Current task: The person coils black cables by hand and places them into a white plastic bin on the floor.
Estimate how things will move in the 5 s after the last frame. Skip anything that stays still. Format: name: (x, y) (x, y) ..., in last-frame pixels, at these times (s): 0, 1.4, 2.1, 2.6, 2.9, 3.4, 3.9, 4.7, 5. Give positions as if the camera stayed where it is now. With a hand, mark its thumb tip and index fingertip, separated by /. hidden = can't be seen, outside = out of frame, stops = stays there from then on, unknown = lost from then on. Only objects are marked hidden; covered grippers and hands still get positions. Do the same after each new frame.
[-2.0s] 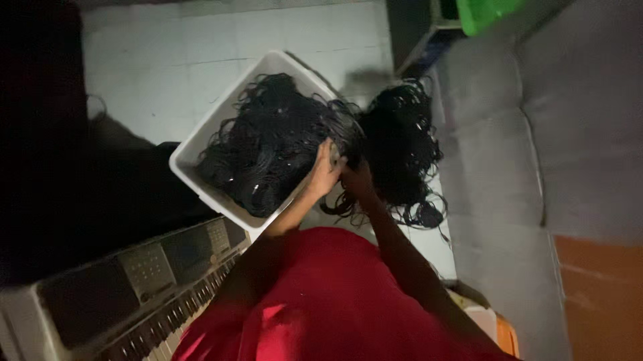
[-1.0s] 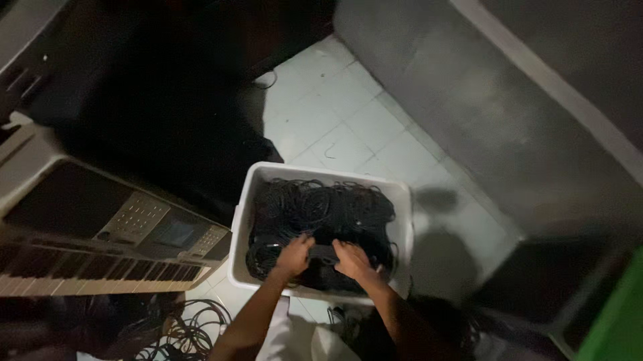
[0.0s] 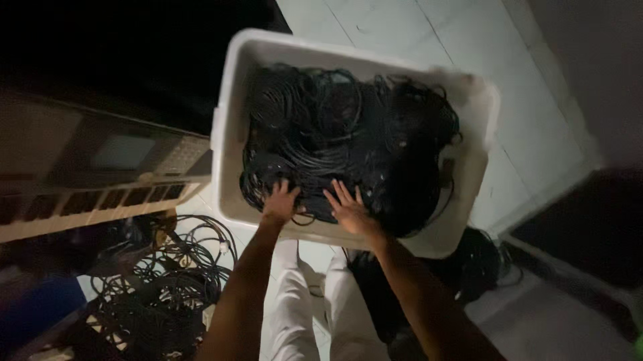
coiled black cable bundle: (312, 198) (312, 197) (333, 180) (333, 180) hidden hidden hidden hidden hidden
long black cable: (342, 248) (342, 248) (342, 248) (342, 248) (342, 248) (406, 272) (415, 270) (415, 303) (439, 360)
left hand: (305, 211)/(299, 188) (304, 219)/(302, 198) (306, 219)/(303, 202) (350, 259)/(368, 248) (396, 271)/(408, 259) (406, 261)/(417, 249) (419, 274)/(422, 272) (413, 311)/(415, 309) (418, 349)/(457, 345)
right hand: (333, 213)/(325, 191) (325, 218)/(316, 198) (302, 218)/(309, 207) (345, 274)/(365, 262) (390, 294)/(405, 294) (403, 290)/(418, 290) (413, 286)/(424, 287) (421, 309)/(423, 307) outside

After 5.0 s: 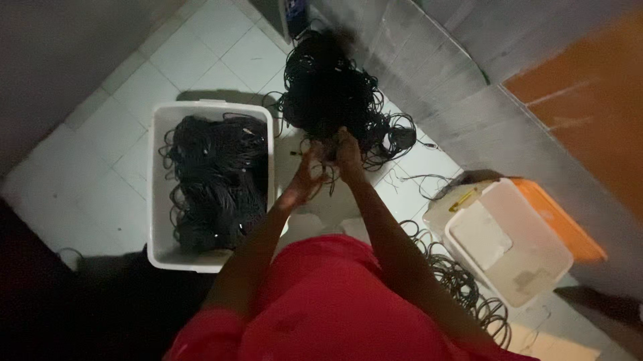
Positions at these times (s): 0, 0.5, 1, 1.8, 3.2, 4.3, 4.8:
long black cable: (328, 160) (337, 152) (334, 151) (347, 149) (347, 148) (332, 147) (344, 141)
left hand: (328, 174)/(318, 147) (331, 152)/(328, 162) (324, 122)/(328, 127) (326, 135)/(337, 150) (341, 139)/(336, 160) (324, 140)/(320, 134) (352, 158)/(348, 162)
right hand: (339, 132)/(332, 143) (332, 147)/(338, 119) (340, 156)/(331, 148) (351, 138)/(349, 126) (343, 138)/(362, 104) (341, 144)/(345, 131) (355, 123)/(350, 114)

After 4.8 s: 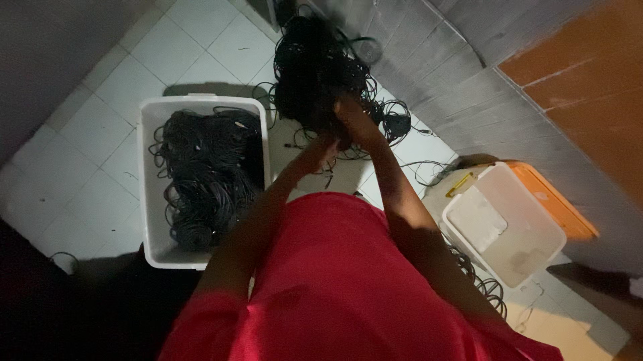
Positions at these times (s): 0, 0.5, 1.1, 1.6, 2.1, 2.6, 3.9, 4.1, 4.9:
long black cable: (330, 125) (320, 125) (337, 119) (329, 125) (331, 131) (325, 131) (322, 149) (322, 145) (321, 154)
left hand: (337, 142)/(334, 147) (308, 93)/(313, 107) (334, 123)/(327, 137) (323, 78)/(333, 89) (320, 151)/(319, 136) (318, 114)/(323, 126) (322, 128)/(324, 135) (326, 136)/(327, 143) (324, 143)/(320, 150)
right hand: (335, 104)/(332, 95) (326, 143)/(316, 130) (336, 97)/(338, 83) (321, 133)/(319, 129) (331, 108)/(331, 101) (338, 122)/(329, 124) (325, 145)/(330, 160) (322, 148)/(322, 154) (324, 142)/(320, 161)

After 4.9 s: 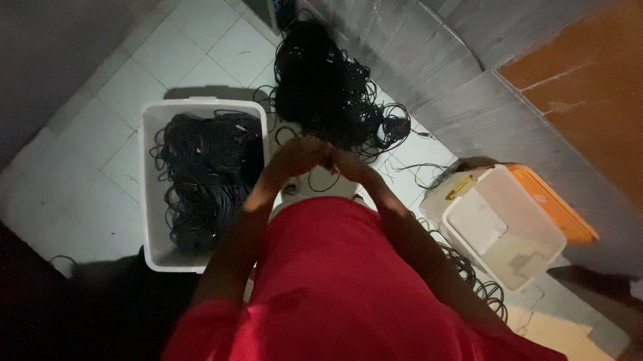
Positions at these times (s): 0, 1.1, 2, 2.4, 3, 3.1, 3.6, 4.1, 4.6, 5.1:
long black cable: (325, 158) (337, 152) (324, 154) (326, 155) (336, 142) (334, 140) (333, 141) (328, 156) stops
left hand: (328, 147)/(324, 154) (343, 156)/(338, 156) (314, 150)/(316, 143) (325, 148)/(318, 132) (324, 141)/(318, 139) (324, 140)/(318, 139) (326, 149)/(324, 142) (315, 139)/(319, 132) (316, 153)/(322, 138) (315, 150)/(321, 140)
right hand: (329, 146)/(325, 165) (345, 129)/(335, 130) (337, 166)/(339, 161) (339, 152)/(346, 164) (357, 127)/(339, 134) (335, 137)/(336, 134) (335, 142)/(332, 121) (327, 165)/(332, 171) (339, 154)/(342, 169) (345, 149)/(350, 169)

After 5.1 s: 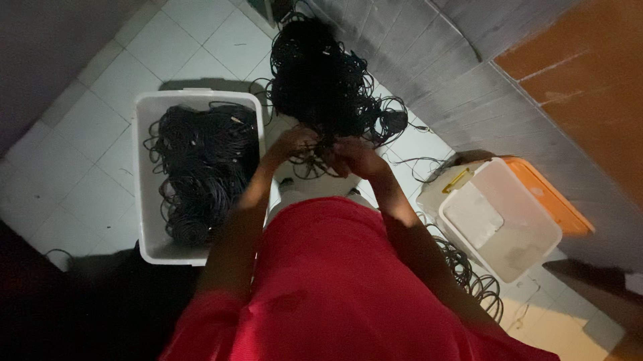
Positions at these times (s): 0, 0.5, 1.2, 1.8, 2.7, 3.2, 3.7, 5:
long black cable: (323, 152) (333, 145) (338, 127) (331, 130) (324, 151) (321, 145) (337, 129) (323, 135)
left hand: (309, 145)/(315, 135) (329, 152)/(331, 138) (331, 141)/(330, 146) (325, 151)/(320, 153) (312, 150)/(316, 133) (313, 122)/(311, 118) (327, 163)/(323, 157) (309, 130)/(306, 130)
right hand: (339, 146)/(344, 166) (345, 134)/(333, 140) (345, 118)/(337, 120) (338, 138)/(341, 129) (325, 171)/(333, 167) (322, 167)/(322, 166) (348, 107)/(343, 100) (336, 137)/(321, 130)

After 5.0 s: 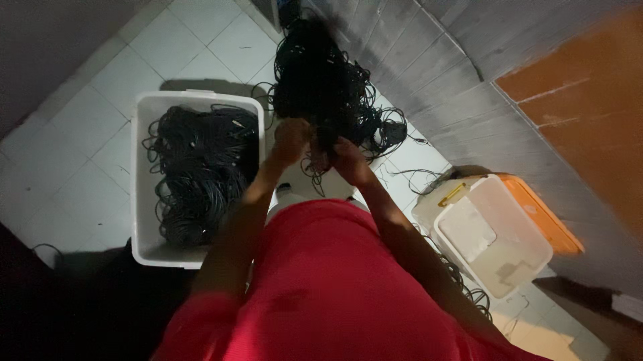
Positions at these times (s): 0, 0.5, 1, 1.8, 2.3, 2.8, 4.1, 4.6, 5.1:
long black cable: (325, 142) (335, 138) (331, 140) (310, 164) (310, 172) (321, 156) (311, 158) (325, 135) (333, 136)
left hand: (310, 137)/(307, 136) (316, 164)/(317, 163) (311, 166)/(311, 163) (289, 112)/(289, 132) (297, 129)/(293, 121) (307, 156)/(303, 141) (305, 140)/(304, 142) (313, 143)/(316, 157) (318, 158)/(320, 170)
right hand: (338, 145)/(323, 138) (347, 126)/(337, 121) (326, 130)/(327, 124) (313, 170)/(309, 181) (319, 180)/(316, 188) (328, 169)/(322, 169) (306, 174)/(304, 170) (316, 151)/(315, 138) (336, 119)/(333, 114)

